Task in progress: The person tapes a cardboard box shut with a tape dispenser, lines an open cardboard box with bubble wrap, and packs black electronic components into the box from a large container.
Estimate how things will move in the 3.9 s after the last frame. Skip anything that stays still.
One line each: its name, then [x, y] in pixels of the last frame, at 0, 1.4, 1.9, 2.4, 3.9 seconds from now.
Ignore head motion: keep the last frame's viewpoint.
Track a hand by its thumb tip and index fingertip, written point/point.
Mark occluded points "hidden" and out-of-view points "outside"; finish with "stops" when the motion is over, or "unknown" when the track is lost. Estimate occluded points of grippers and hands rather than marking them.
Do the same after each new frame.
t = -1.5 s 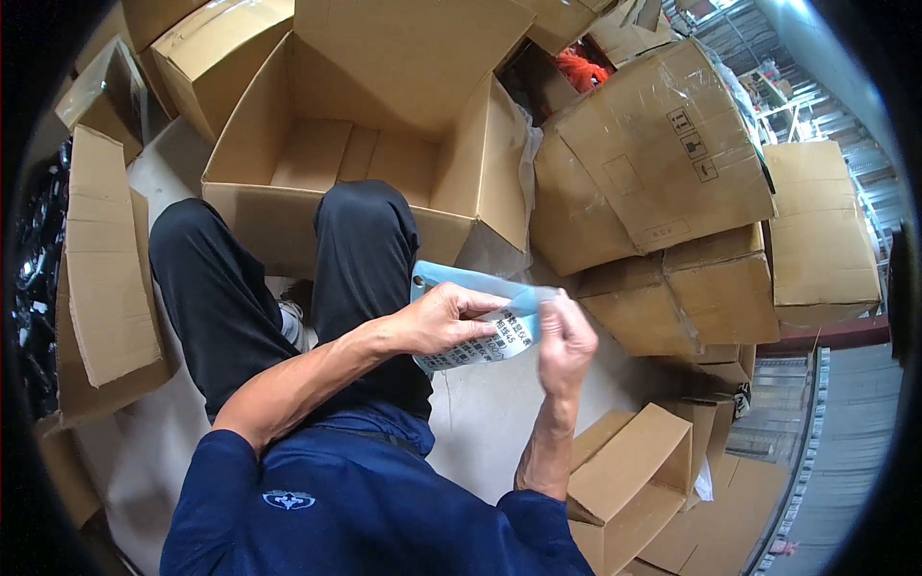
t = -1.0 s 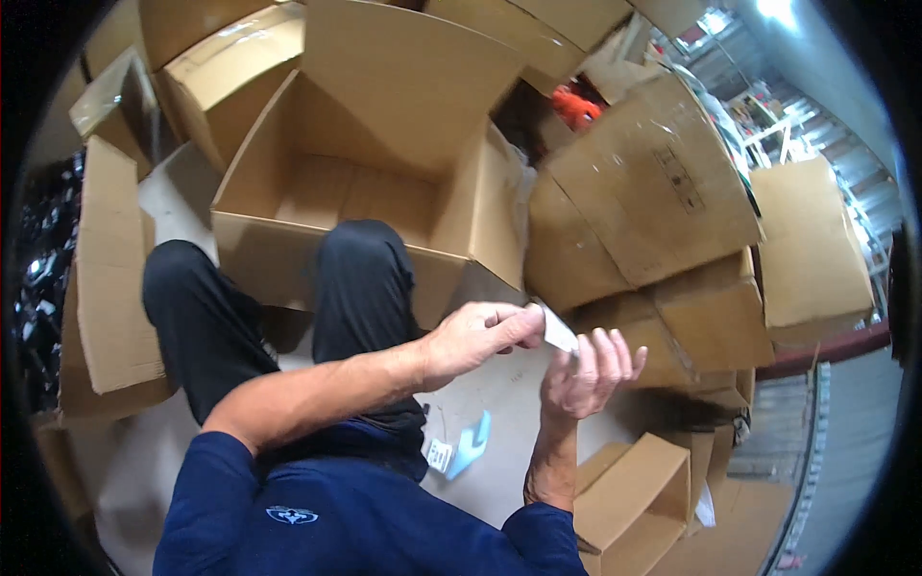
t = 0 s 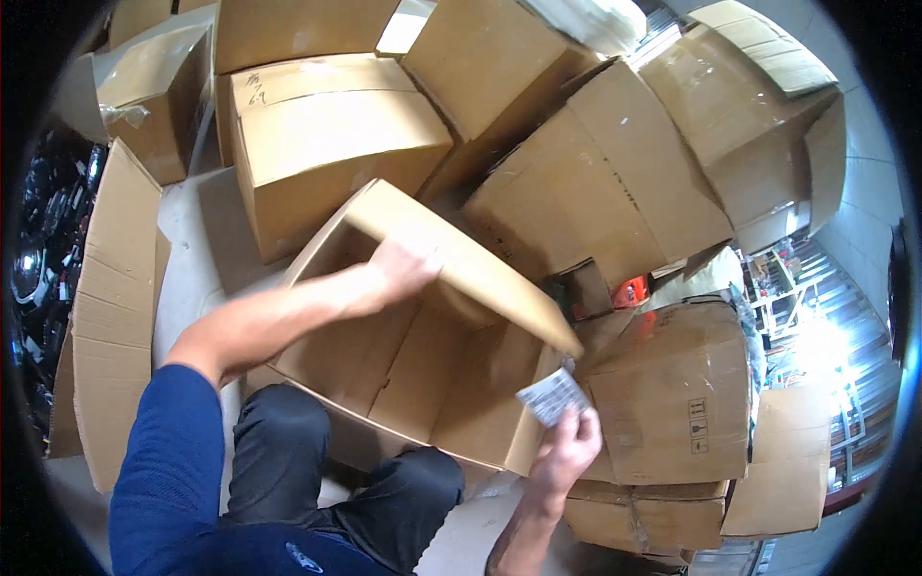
open cardboard packing box: [425, 353] [395, 346] [400, 335] stops
white printed label: [553, 397] [449, 247] hidden hidden hidden
black electronic component: hidden hidden hidden [56, 297] [318, 420]
left hand: [430, 261]/[431, 253] [414, 257]/[406, 253] [250, 176]/[226, 165] [33, 296]/[32, 286] [288, 464]/[285, 458]
right hand: [565, 407]/[561, 403] [427, 381]/[425, 349] [442, 403]/[444, 403] [416, 393]/[417, 396] [295, 474]/[309, 433]

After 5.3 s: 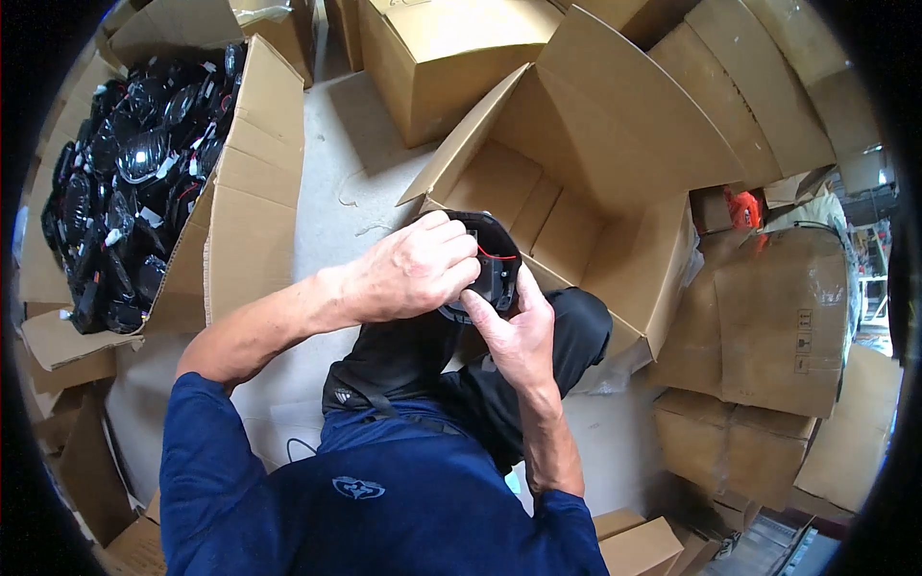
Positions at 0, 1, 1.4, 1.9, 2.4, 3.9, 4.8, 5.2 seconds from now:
open cardboard packing box: [562, 209] [562, 209] [562, 209] [562, 209] [562, 209] [541, 222] [576, 201] [570, 183]
bubble wrap sheet: [693, 262] [693, 262] [693, 262] [693, 262] [693, 262] [701, 257] [700, 335] [719, 422]
black electronic component: [478, 266] [473, 310] [466, 386] stops
small white sticker: hidden [462, 346] [496, 291] [514, 271] [529, 194] hidden hidden hidden
left hand: [458, 288]/[457, 274] [455, 335]/[455, 334] [477, 295]/[495, 291] [504, 278]/[513, 276] [525, 194]/[525, 200] [521, 123]/[509, 134] [605, 45]/[609, 48] [659, 125]/[684, 107]
right hand: [467, 296]/[492, 251] [490, 335]/[493, 302] [492, 317]/[508, 283] [524, 279]/[513, 274] [612, 156]/[627, 137] [687, 270]/[689, 279] [697, 387]/[696, 385] [782, 427]/[781, 423]

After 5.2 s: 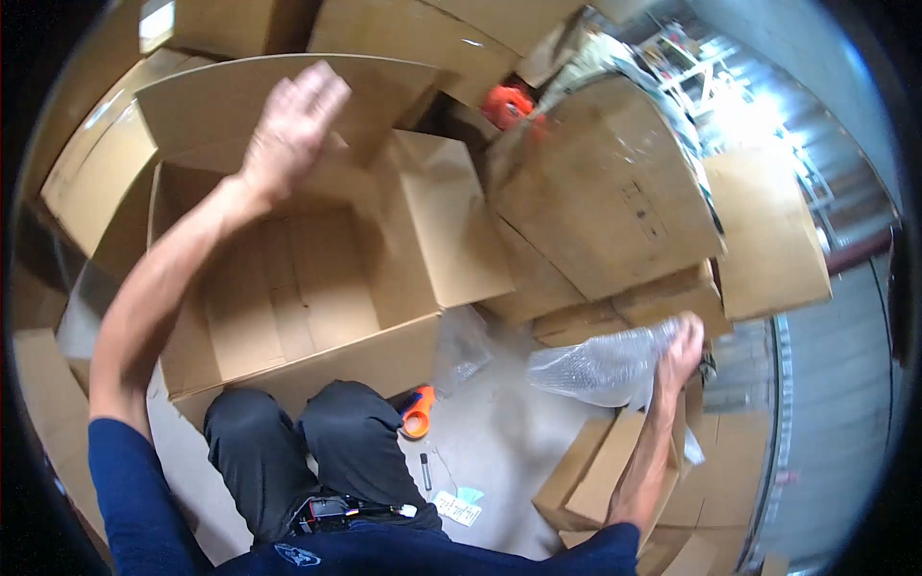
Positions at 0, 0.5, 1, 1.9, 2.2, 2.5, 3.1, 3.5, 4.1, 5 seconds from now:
bubble wrap sheet: [605, 367] [482, 407] [260, 325] [287, 300] [304, 296] [299, 294] [267, 317] [267, 317] [283, 304] [307, 283]
black electronic component: [331, 513] [331, 513] [331, 513] hidden hidden hidden [355, 497] [277, 521] [132, 315] [133, 298]
left hand: [328, 125]/[342, 84] [430, 306]/[429, 296] [233, 146]/[262, 154] [284, 322]/[273, 294] [269, 307]/[265, 284] [244, 303]/[237, 281] [367, 498]/[319, 430] [294, 529]/[250, 508] [135, 313]/[95, 291] [154, 322]/[115, 294]
right hand: [685, 323]/[683, 316] [591, 191]/[600, 167] [385, 243]/[380, 214] [349, 243]/[349, 234] [333, 283]/[329, 257] [371, 297]/[365, 248] [315, 292]/[316, 255] [411, 363]/[400, 346] [295, 304]/[314, 253] [336, 265]/[342, 241]

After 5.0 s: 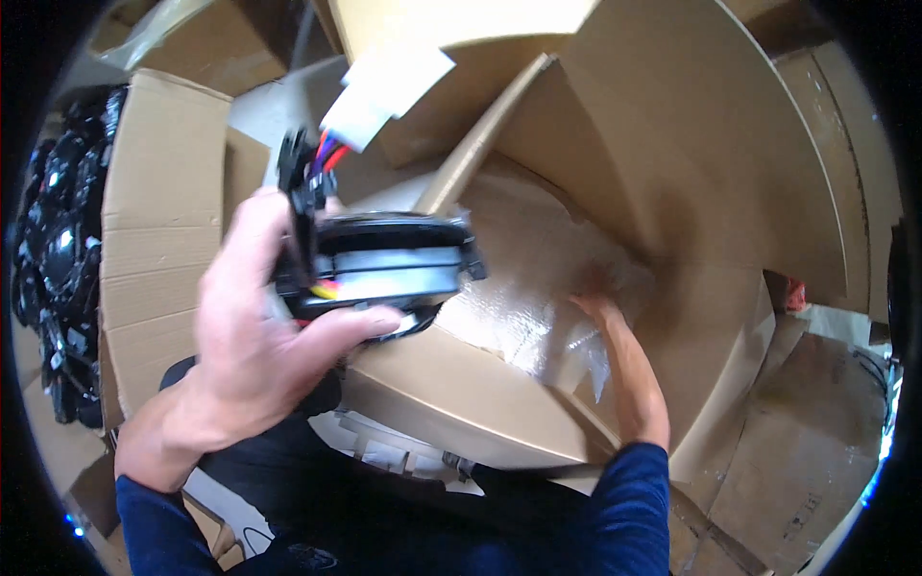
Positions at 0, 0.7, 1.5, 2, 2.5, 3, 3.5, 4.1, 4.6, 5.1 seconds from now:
bubble wrap sheet: [533, 281] [506, 304] stops
black electronic component: [377, 271] [497, 209] [490, 191] stops
black electronic component: hidden hidden [42, 369] [63, 351] [59, 361] hidden [529, 243] [540, 211] stops
black electronic component: hidden hidden hidden hidden [48, 348] hidden [370, 144] [505, 265] [579, 246] [574, 236]
left hand: [387, 315]/[331, 214] [391, 424]/[415, 381] [192, 350]/[177, 301] [76, 322]/[62, 287] [46, 362]/[42, 341] unknown
right hand: [569, 285]/[591, 267] [514, 194]/[513, 190] [449, 357]/[447, 349] [471, 351]/[487, 333] [494, 362]/[503, 337] unknown

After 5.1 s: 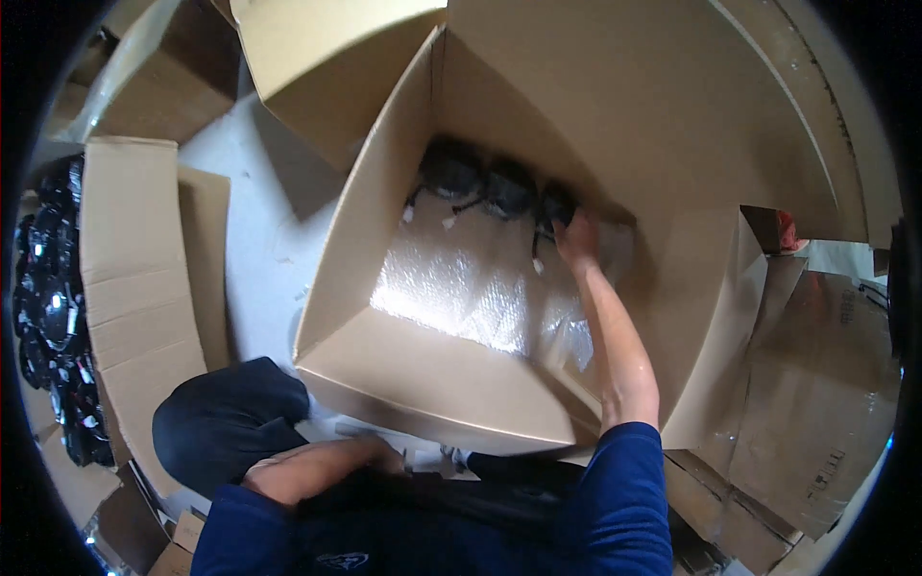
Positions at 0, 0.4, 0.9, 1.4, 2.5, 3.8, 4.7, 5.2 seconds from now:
black electronic component: hidden hidden hidden hidden [629, 269] [600, 232] stops
black electronic component: hidden hidden hidden [57, 383] [69, 193] [444, 228] [424, 224] [424, 224]
left hand: [397, 473]/[394, 465] [394, 451]/[390, 445] [95, 378]/[75, 335] unknown
right hand: [559, 217]/[578, 208] [535, 254]/[545, 242] [528, 350]/[532, 316] [287, 451]/[269, 374] [625, 256]/[632, 254] [473, 222]/[468, 224] [550, 239]/[571, 219] [542, 279]/[545, 266]

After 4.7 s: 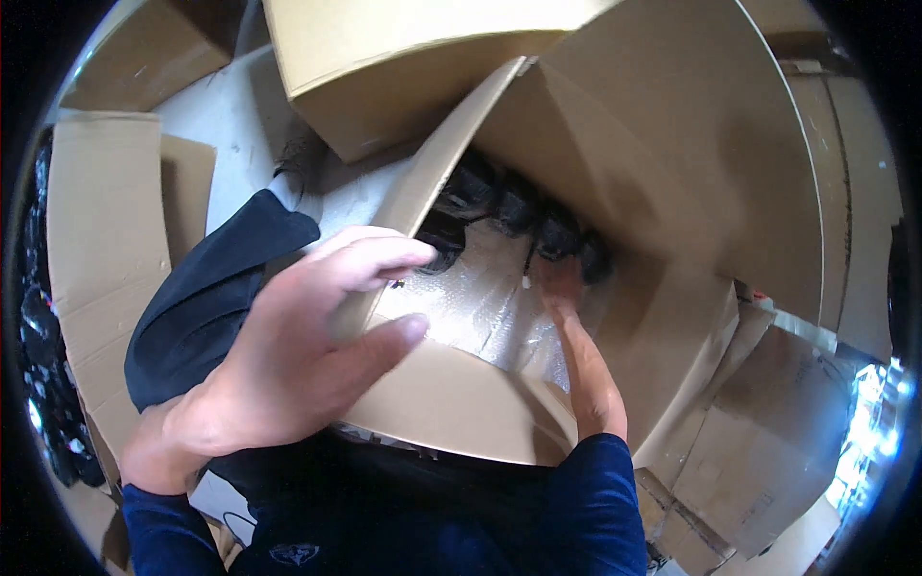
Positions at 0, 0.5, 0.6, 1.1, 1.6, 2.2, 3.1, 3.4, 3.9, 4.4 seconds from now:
black electronic component: [556, 235] hidden hidden hidden hidden hidden [566, 259] stops
black electronic component: hidden [34, 306] [34, 306] [34, 306] [57, 230] hidden [481, 263] stops
black electronic component: hidden hidden hidden hidden hidden hidden hidden [345, 271] [555, 298] [540, 287]
left hand: [406, 329]/[422, 258] [200, 430]/[196, 386] [71, 319]/[70, 286] [85, 237]/[38, 239] [99, 199]/[84, 187] unknown
right hand: [542, 260]/[564, 243] [537, 310]/[539, 295] [550, 327]/[554, 314] [548, 349]/[559, 340] [556, 342]/[567, 335] [287, 506]/[284, 314] [495, 260]/[497, 257] [522, 247]/[516, 252] [570, 298]/[578, 286] [555, 290]/[551, 282]

